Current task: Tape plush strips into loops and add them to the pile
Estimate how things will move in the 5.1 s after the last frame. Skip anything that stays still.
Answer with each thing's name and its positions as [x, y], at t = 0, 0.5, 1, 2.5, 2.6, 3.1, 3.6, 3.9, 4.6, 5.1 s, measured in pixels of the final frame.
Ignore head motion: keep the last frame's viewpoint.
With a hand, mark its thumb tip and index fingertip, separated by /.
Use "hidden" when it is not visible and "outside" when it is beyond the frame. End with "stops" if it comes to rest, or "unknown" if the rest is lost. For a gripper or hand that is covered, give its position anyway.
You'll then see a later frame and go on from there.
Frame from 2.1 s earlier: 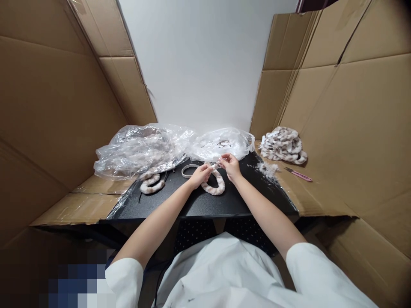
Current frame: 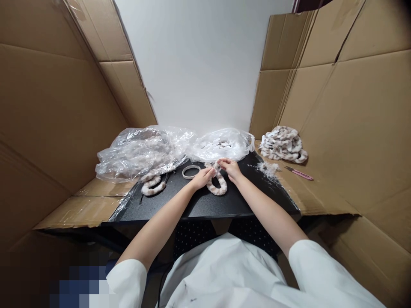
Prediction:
white and brown plush strip: [218, 192] [217, 193] [217, 191] [209, 192] [209, 192] [214, 196] [215, 195] [214, 195] [216, 199] [216, 190]
roll of white tape: [191, 172] [191, 172] [191, 172] [191, 172] [191, 172] [191, 172] [191, 172] [191, 172] [187, 163] [216, 163]
left hand: [217, 170]/[213, 177] [216, 170]/[214, 175] [213, 167]/[212, 176] [203, 158]/[199, 170] [199, 156]/[197, 169] [209, 170]/[205, 175] [213, 169]/[211, 171] [214, 171]/[209, 170] [215, 177]/[213, 179] [206, 166]/[208, 165]
right hand: [216, 161]/[217, 161] [212, 167]/[213, 164] [214, 163]/[215, 163] [210, 171]/[209, 174] [211, 171]/[212, 176] [210, 170]/[207, 167] [211, 173]/[209, 173] [211, 170]/[210, 170] [190, 167]/[190, 167] [222, 160]/[225, 164]

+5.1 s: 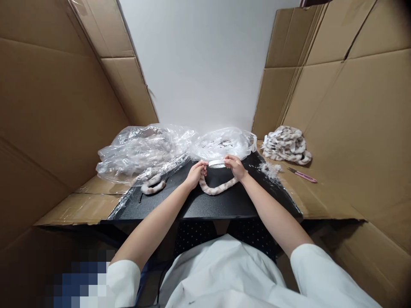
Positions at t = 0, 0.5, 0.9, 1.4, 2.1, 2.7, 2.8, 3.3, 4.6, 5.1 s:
white and brown plush strip: [216, 191] [218, 195] [217, 193] [217, 194] [215, 194] [214, 192] [213, 193] [209, 193] [223, 181] [222, 180]
roll of white tape: [217, 163] [219, 168] [216, 170] [210, 169] [209, 166] [209, 165] [210, 165] [214, 173] [214, 167] [213, 169]
left hand: [207, 166]/[209, 165] [214, 167]/[214, 173] [212, 166]/[214, 167] [207, 165]/[207, 169] [211, 166]/[211, 173] [210, 165]/[210, 174] [212, 165]/[211, 173] [212, 162]/[215, 173] [220, 177]/[216, 177] [219, 175]/[216, 179]
right hand: [224, 160]/[226, 165] [226, 158]/[228, 165] [220, 163]/[221, 166] [217, 174]/[213, 168] [217, 174]/[213, 168] [218, 166]/[221, 165] [218, 166]/[221, 163] [222, 163]/[222, 162] [221, 168]/[224, 168] [220, 169]/[224, 166]

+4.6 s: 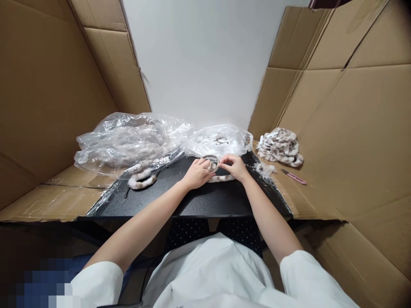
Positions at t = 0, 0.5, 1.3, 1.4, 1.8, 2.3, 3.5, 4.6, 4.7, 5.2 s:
white and brown plush strip: [220, 179] [219, 178] [215, 180] [215, 180] [215, 180] [215, 180] [215, 180] [217, 193] stops
roll of white tape: [210, 163] [208, 166] [200, 165] [201, 165] [200, 165] [198, 165] [194, 166] stops
short piece of white tape: hidden hidden hidden hidden hidden hidden [224, 150] [218, 159] stops
left hand: [215, 174]/[211, 174] [213, 172]/[210, 176] [207, 168]/[205, 175] [208, 168]/[206, 175] [206, 166]/[207, 174] [203, 165]/[201, 172] [198, 159]/[196, 156] [213, 170]/[212, 163] [215, 169]/[211, 165] [212, 169]/[205, 172]
right hand: [217, 165]/[220, 165] [216, 166]/[220, 164] [221, 163]/[224, 160] [218, 161]/[222, 160] [207, 166]/[211, 170] [208, 166]/[211, 169] [222, 154]/[222, 148] [211, 172]/[214, 149] [212, 171]/[215, 149] [211, 174]/[217, 146]

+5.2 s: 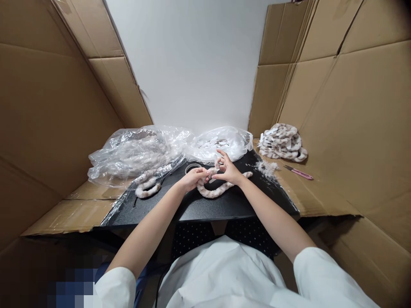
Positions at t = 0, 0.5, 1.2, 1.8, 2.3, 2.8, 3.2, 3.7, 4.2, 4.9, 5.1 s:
white and brown plush strip: [215, 193] [214, 193] [215, 195] [215, 198] [215, 195] [215, 194] [215, 193] [217, 188] [218, 187] stops
short piece of white tape: [216, 163] [213, 167] [212, 170] [212, 172] [209, 172] [210, 170] [211, 171] [218, 173] [219, 175] [223, 177] [222, 177]
left hand: [212, 173]/[206, 175] [211, 172]/[207, 174] [212, 172]/[207, 173] [214, 172]/[209, 176] [212, 172]/[206, 172] [213, 171]/[209, 171] [212, 169]/[208, 170] [216, 175]/[216, 175] stops
right hand: [212, 177]/[215, 149] [212, 167]/[213, 155] [212, 172]/[220, 145] [212, 174]/[217, 147] [210, 173]/[209, 159] [209, 170]/[211, 162] [211, 170]/[212, 163] [212, 163]/[211, 169] [213, 168]/[217, 174] [215, 166]/[223, 178] [217, 170]/[216, 180]

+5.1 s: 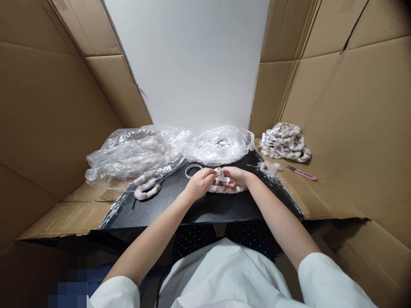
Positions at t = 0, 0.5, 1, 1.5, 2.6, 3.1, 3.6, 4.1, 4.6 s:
short piece of white tape: [223, 179] [221, 176] [221, 180] [219, 178] [218, 176] [216, 176] [216, 176] [213, 175] [213, 173]
left hand: [216, 177]/[219, 178] [217, 179]/[220, 181] [216, 177]/[217, 179] [214, 176]/[212, 178] [215, 178]/[216, 177] [216, 178]/[215, 178] [215, 177]/[212, 178] [215, 175]/[208, 175] [213, 175]/[211, 174]
right hand: [217, 171]/[217, 182] [216, 173]/[216, 173] [210, 173]/[213, 173] [209, 172]/[213, 173] [214, 173]/[215, 172] [213, 172]/[213, 172] stops

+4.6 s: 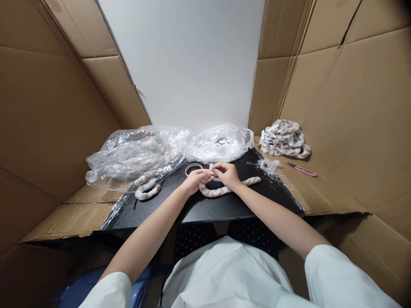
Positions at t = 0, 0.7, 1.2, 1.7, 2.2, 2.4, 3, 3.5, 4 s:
right hand: [212, 169]/[211, 171] [211, 174]/[210, 177] [211, 177]/[209, 179] [210, 180]/[213, 171] [211, 178]/[213, 169] [211, 178]/[212, 169] [212, 173]/[210, 172] [212, 175]/[209, 176] [211, 175]/[209, 176]

